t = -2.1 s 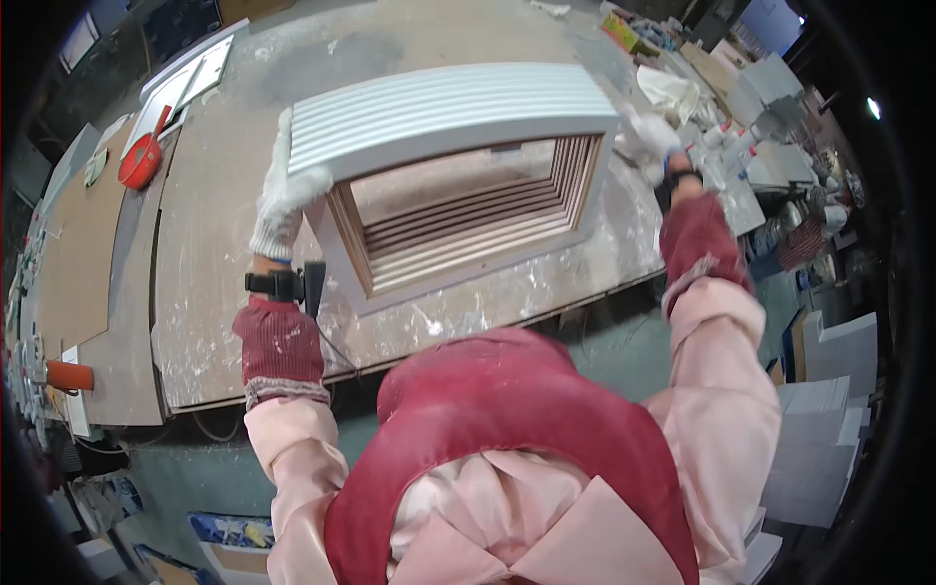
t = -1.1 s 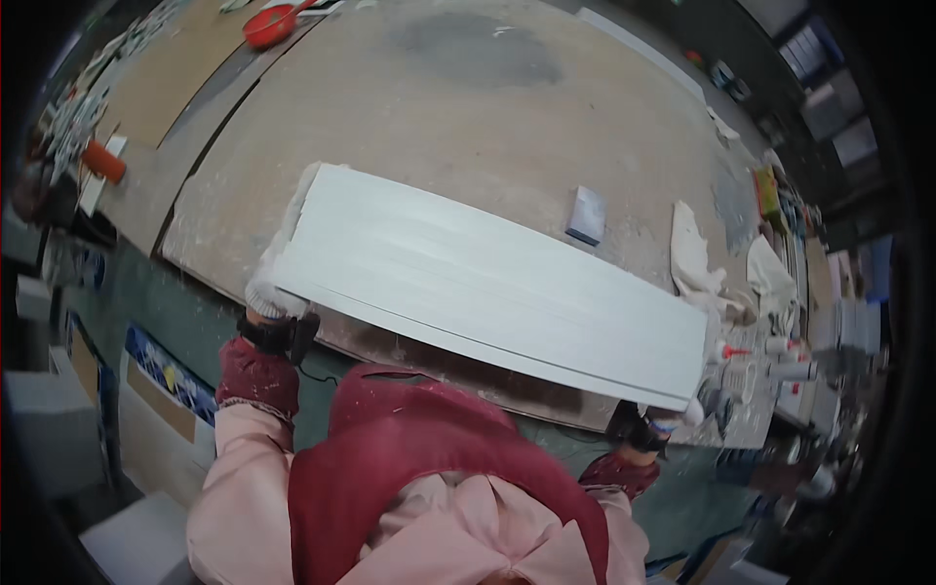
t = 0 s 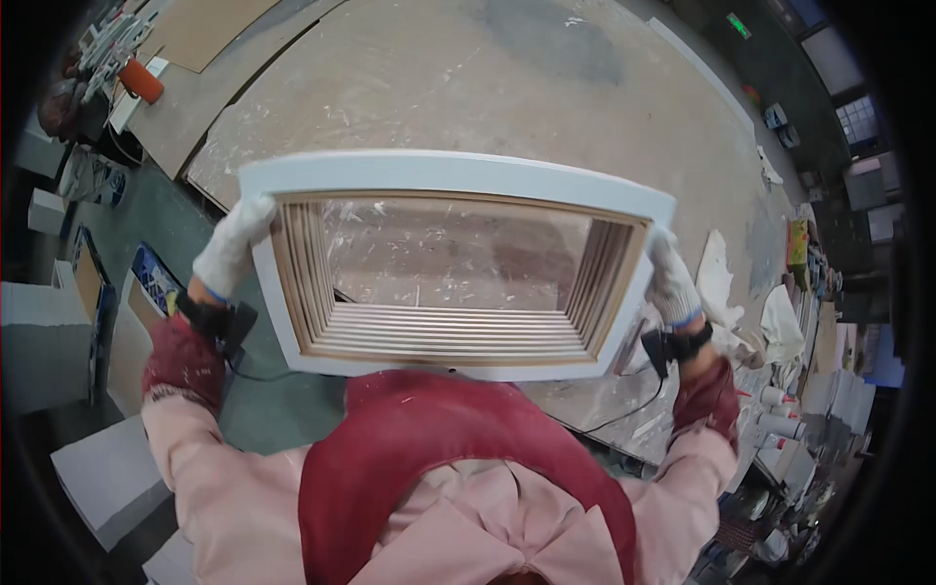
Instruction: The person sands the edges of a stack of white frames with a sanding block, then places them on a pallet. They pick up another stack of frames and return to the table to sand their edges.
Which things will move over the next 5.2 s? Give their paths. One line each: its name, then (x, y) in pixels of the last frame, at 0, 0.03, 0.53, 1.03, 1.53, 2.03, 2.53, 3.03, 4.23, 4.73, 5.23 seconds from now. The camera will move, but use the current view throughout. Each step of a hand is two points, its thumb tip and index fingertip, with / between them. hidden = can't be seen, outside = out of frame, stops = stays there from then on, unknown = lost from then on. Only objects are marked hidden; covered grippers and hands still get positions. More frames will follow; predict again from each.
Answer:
stack of white frames: (456, 266) (441, 269) (381, 282) (409, 292) (478, 276) (501, 288) (583, 300) (550, 271) (536, 304) (546, 286) (525, 272)
left hand: (265, 206)/(288, 195) (256, 218)/(278, 206) (220, 310)/(238, 305) (260, 357)/(277, 343) (355, 404)/(377, 389) (405, 372)/(408, 363) (521, 278)/(518, 260) (446, 138)/(443, 141) (443, 265)/(423, 223) (418, 227)/(404, 210) (335, 197)/(336, 192)
right hand: (657, 236)/(632, 225) (644, 220)/(617, 211) (513, 181)/(512, 166) (505, 322)/(520, 292) (563, 346)/(562, 306) (587, 403)/(593, 369) (654, 382)/(657, 364) (605, 382)/(612, 366) (642, 396)/(623, 383) (626, 356)/(644, 334) (630, 344)/(661, 321)

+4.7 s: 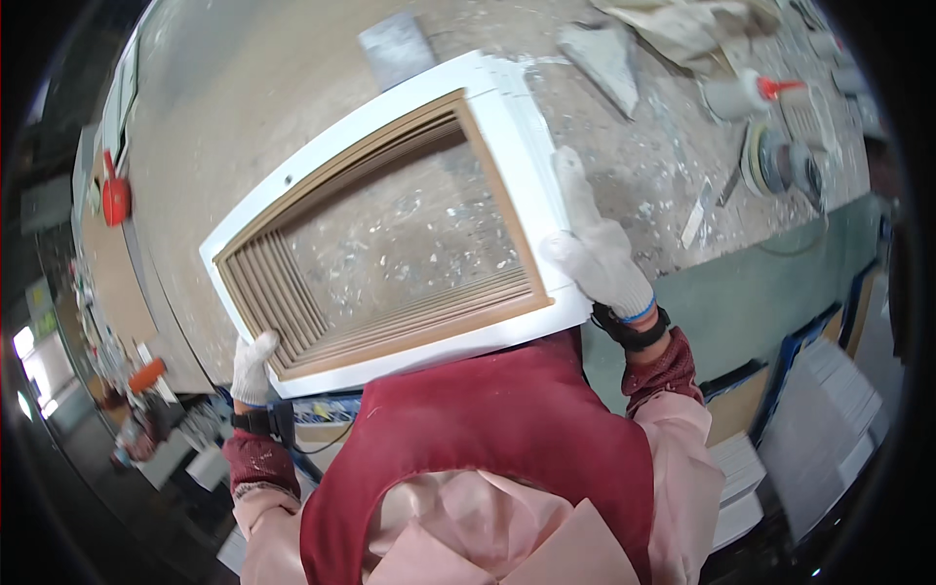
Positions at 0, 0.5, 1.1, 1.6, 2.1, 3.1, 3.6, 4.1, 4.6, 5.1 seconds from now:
stack of white frames: (402, 237) (383, 233) (405, 231) (404, 225) (392, 240) (383, 252) (387, 234) (400, 237) (387, 239) (377, 241)
folded gray sandpaper: (603, 61) (603, 61) (603, 61) (603, 61) (573, 70) (445, 149) (546, 326) (555, 298) (562, 272) (532, 286)
left hand: (272, 336)/(272, 311) (248, 346)/(254, 326) (255, 257)/(203, 189) (323, 189)/(304, 119) (324, 192)/(296, 138) (332, 192)/(305, 155) (328, 183)/(301, 141) (330, 183)/(301, 141) (326, 186)/(296, 145) (316, 190)/(286, 153)
right hand: (551, 235)/(571, 159) (507, 252)/(550, 150) (532, 244)/(564, 156) (515, 247)/(546, 148) (577, 71)/(586, 60) (461, 213)/(446, 165) (547, 359)/(538, 328) (494, 134)/(482, 100) (572, 317)/(564, 284) (541, 321)/(528, 293)

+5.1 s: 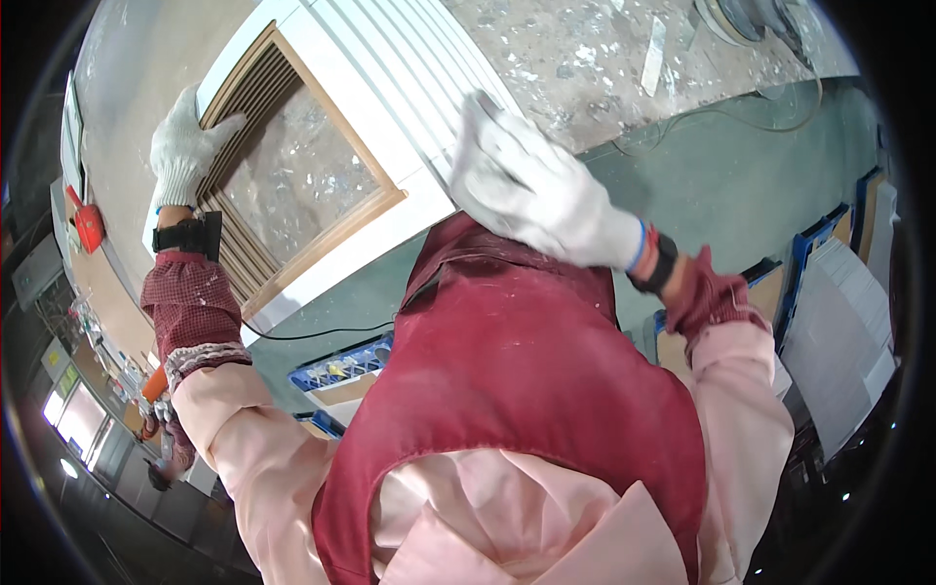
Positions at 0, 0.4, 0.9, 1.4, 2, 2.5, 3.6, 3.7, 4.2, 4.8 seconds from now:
stack of white frames: (322, 158) (317, 154) (323, 139) (325, 130) (310, 146) (323, 159) (309, 140) (306, 143) (268, 143) (290, 203)
folded gray sandpaper: (475, 161) (447, 206) (390, 5) outside outside stops
left hand: (238, 115)/(208, 92) (240, 116)/(208, 87) (246, 108)/(216, 82) (247, 109)/(219, 78) (164, 263)/(173, 241) (191, 244)/(209, 225) (190, 302)/(168, 289) (186, 306)/(166, 293) (190, 334)/(88, 248) (210, 314)/(91, 222)
right hand: (488, 197)/(454, 157) (466, 235)/(425, 203) (414, 68)/(379, 32) outside outside outside/(478, 6) outside outside (464, 16)/outside (435, 75)/(353, 6)

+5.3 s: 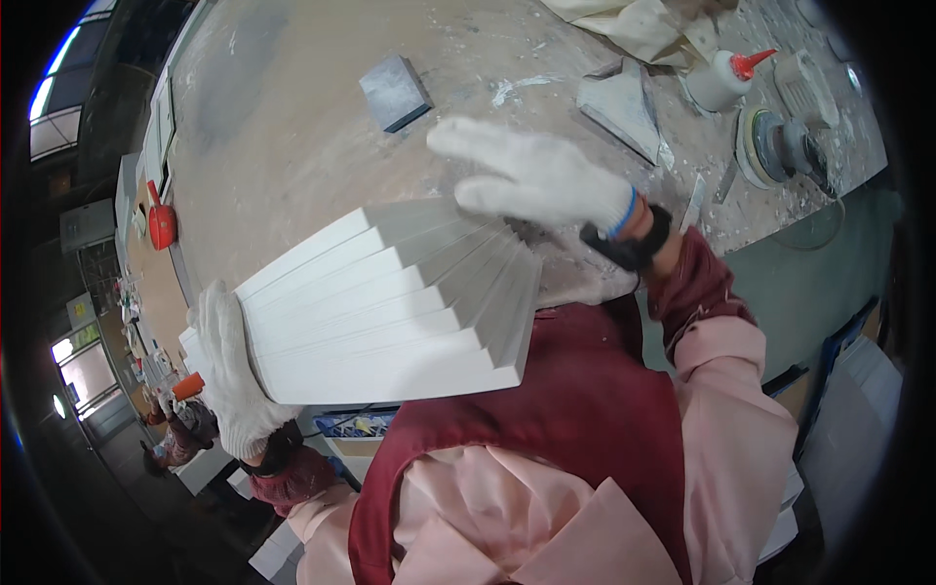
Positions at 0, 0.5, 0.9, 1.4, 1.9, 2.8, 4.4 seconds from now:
stack of white frames: (383, 310) (378, 286) (378, 290) (374, 288) (355, 310) (367, 298) (362, 275)
folded gray sandpaper: (622, 107) (622, 107) (622, 107) (631, 81) (429, 217) (503, 225) (512, 150)
gray sanding block: (395, 92) (414, 94) (694, 177) (711, 162) stops
left hand: (322, 377)/(223, 291) (326, 377)/(230, 284) (320, 371)/(230, 282) (322, 376)/(226, 282) (315, 373)/(227, 282) (325, 358)/(218, 275) (314, 381)/(233, 297)
right hand: (463, 202)/(434, 144) (393, 117)/(394, 87) (653, 167)/(660, 118) (592, 105)/(599, 90) (460, 310)/(411, 233) (526, 289)/(509, 257) (541, 225)/(537, 188)

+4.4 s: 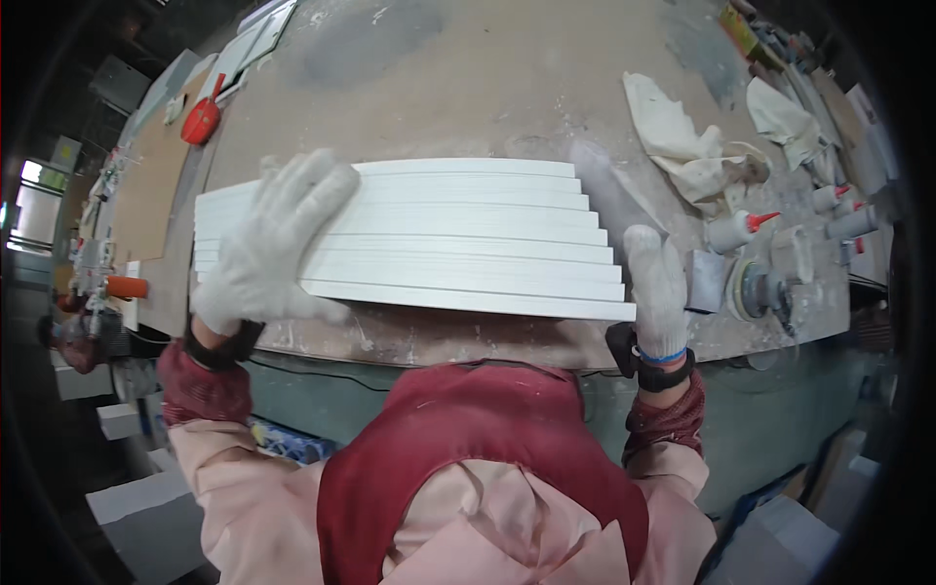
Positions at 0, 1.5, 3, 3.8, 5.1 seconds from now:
stack of white frames: (424, 241) (286, 469) (326, 289) (370, 226) (392, 155)
folded gray sandpaper: (611, 187) (615, 467) hidden hidden hidden
left hand: (342, 311)/(323, 166) (211, 492)/(125, 370) (241, 343)/(192, 241) (265, 294)/(235, 223) (288, 146)/(311, 141)
right hand: (622, 238)/(612, 222) (485, 534)/(446, 501) (662, 203)/(625, 159) (634, 163)/(618, 134) (600, 104)/(611, 95)

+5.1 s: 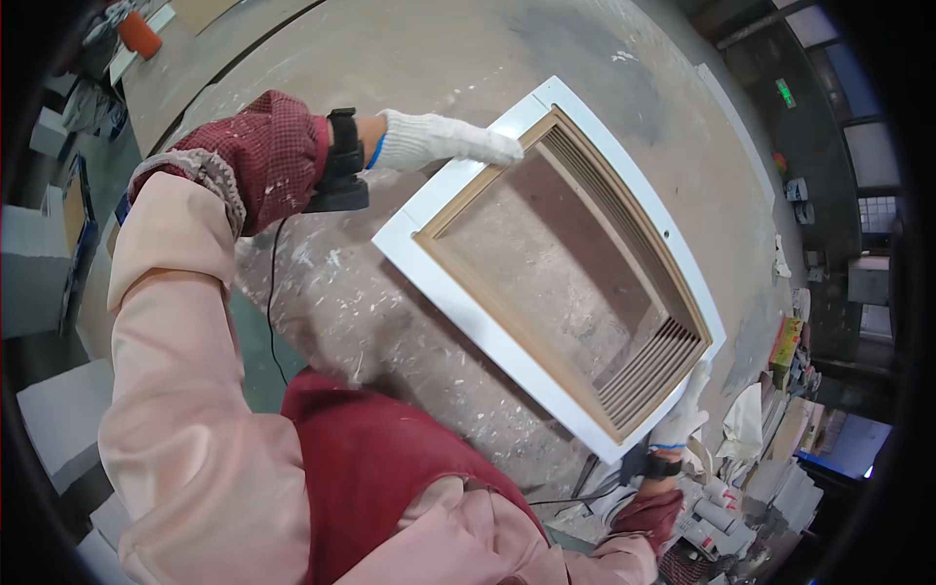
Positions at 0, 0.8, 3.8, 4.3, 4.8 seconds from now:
stack of white frames: (559, 271) (588, 246) hidden hidden hidden
left hand: (502, 162)/(501, 156) (491, 121)/(504, 149) outside outside outside
right hand: (690, 373)/(694, 360) (740, 405)/(739, 379) (360, 568)/(356, 567) outside outside

